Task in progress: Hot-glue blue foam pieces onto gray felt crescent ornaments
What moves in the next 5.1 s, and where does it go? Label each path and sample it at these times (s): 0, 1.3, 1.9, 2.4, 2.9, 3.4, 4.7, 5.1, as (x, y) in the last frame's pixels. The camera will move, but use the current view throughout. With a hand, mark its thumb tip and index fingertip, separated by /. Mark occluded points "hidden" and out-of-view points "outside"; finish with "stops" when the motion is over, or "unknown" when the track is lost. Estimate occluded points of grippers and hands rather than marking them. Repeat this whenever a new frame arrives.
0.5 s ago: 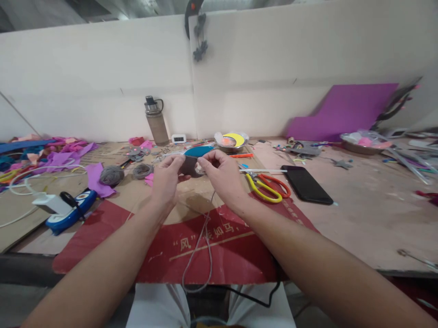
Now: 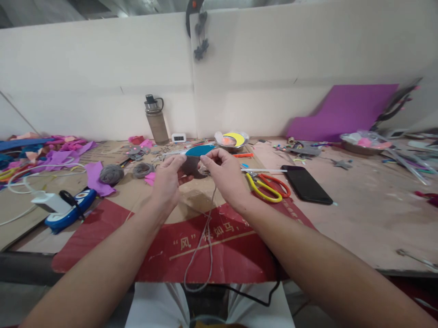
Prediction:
left hand: (187, 156)/(186, 158) (198, 159)/(195, 160) (190, 162)/(186, 161) (188, 161)/(185, 161) (196, 160)/(191, 157) (208, 170)/(198, 160) (201, 169)/(199, 165) (200, 161)/(197, 161)
right hand: (202, 155)/(204, 161) (203, 157)/(213, 165) (197, 162)/(204, 168) (196, 162)/(200, 165) (206, 153)/(215, 161) (204, 155)/(204, 160) (202, 160)/(199, 163) (202, 160)/(199, 163)

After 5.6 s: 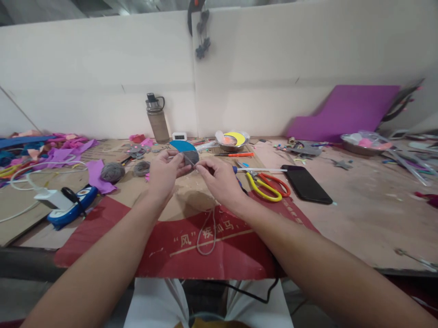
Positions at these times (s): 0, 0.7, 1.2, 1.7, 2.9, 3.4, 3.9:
gray felt crescent ornament with blue foam and string: (187, 153) (167, 147) (172, 147) (182, 152) (182, 152) (180, 152) (191, 155)
blue hot glue gun: (231, 170) (224, 173) (219, 146) (215, 148) (216, 149) (215, 163) (213, 172)
left hand: (186, 153)/(179, 155) (165, 145)/(160, 148) (170, 147)/(167, 149) (181, 150)/(177, 153) (182, 149)/(176, 154) (179, 152)/(176, 153) (187, 152)/(181, 158)
right hand: (198, 166)/(195, 172) (230, 181)/(232, 183) (219, 169)/(221, 153) (213, 169)/(214, 147) (215, 168)/(215, 146) unknown

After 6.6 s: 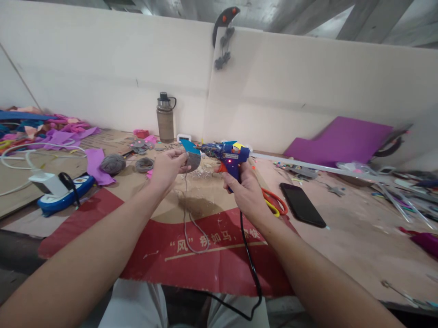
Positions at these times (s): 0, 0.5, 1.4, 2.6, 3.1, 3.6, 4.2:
right hand: (224, 172)/(225, 164) (220, 175)/(220, 158) (222, 174)/(221, 163) (224, 174)/(223, 162) (225, 174)/(224, 159) (226, 173)/(226, 153) (227, 173)/(226, 157)

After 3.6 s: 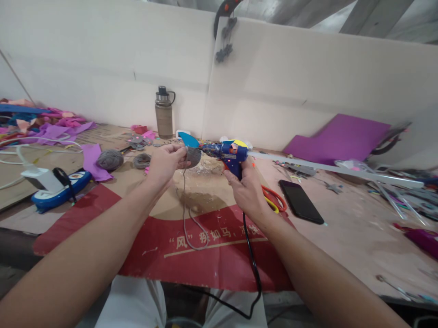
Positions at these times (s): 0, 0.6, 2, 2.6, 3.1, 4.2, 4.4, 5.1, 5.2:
gray felt crescent ornament with blue foam and string: (192, 151) (191, 151) (192, 145) (199, 153) (201, 155) (205, 157) (204, 159) stops
blue hot glue gun: (231, 154) (233, 154) (219, 177) stops
left hand: (189, 147)/(187, 152) (188, 147)/(186, 151) (189, 149)/(191, 148) (197, 150)/(194, 153) (199, 152)/(192, 153) (202, 154)/(198, 154) (197, 157)/(197, 155) (202, 156)/(201, 156) (200, 156)/(200, 156)
right hand: (226, 170)/(226, 149) (227, 169)/(227, 153) (219, 166)/(223, 170) (207, 155)/(210, 157) (211, 157)/(214, 158) stops

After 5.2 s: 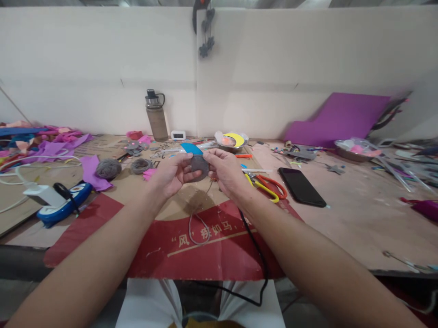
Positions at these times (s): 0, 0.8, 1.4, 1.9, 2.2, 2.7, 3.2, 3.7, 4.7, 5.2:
gray felt crescent ornament with blue foam and string: (197, 159) (193, 156) (192, 156) (193, 157) (192, 156) (193, 155) (178, 149) (190, 153) (186, 151) (192, 154)
left hand: (193, 155)/(193, 155) (194, 153)/(195, 154) (199, 156)/(197, 155) (197, 156)/(196, 156) (197, 154)/(196, 155) (201, 156)/(200, 156) (180, 146)/(180, 148) (198, 157)/(198, 157) (194, 152)/(191, 154) (200, 155)/(198, 156)
right hand: (203, 153)/(206, 159) (203, 153)/(200, 154) (205, 154)/(205, 158) (205, 154)/(206, 160) (204, 155)/(204, 160) (204, 154)/(206, 160) (231, 134)/(231, 150) (202, 154)/(204, 161) (196, 160)/(202, 153) (206, 156)/(208, 161)

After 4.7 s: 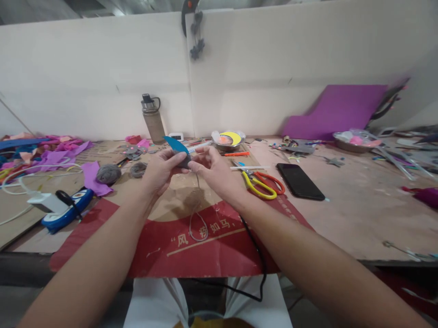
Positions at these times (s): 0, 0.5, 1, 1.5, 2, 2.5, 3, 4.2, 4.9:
gray felt crescent ornament with blue foam and string: (181, 153) (187, 156) (189, 155) (193, 156) (197, 156) (192, 153) (196, 155) (198, 156) (160, 143)
blue hot glue gun: (203, 171) (203, 171) (203, 171) (203, 171) (203, 171) (203, 171) (203, 171) hidden (213, 171)
left hand: (188, 154)/(186, 156) (194, 156)/(193, 157) (193, 156)/(189, 155) (197, 157)/(189, 156) (203, 164)/(194, 155) (198, 164)/(190, 155) (198, 158)/(194, 157) (194, 155)/(189, 161) (153, 141)/(149, 149)
right hand: (191, 161)/(196, 153) (200, 156)/(203, 162) (198, 156)/(198, 159) (199, 157)/(200, 160) (200, 156)/(201, 158) (199, 156)/(201, 159) (198, 158)/(199, 160) (195, 160)/(196, 163) (213, 172)/(222, 181)

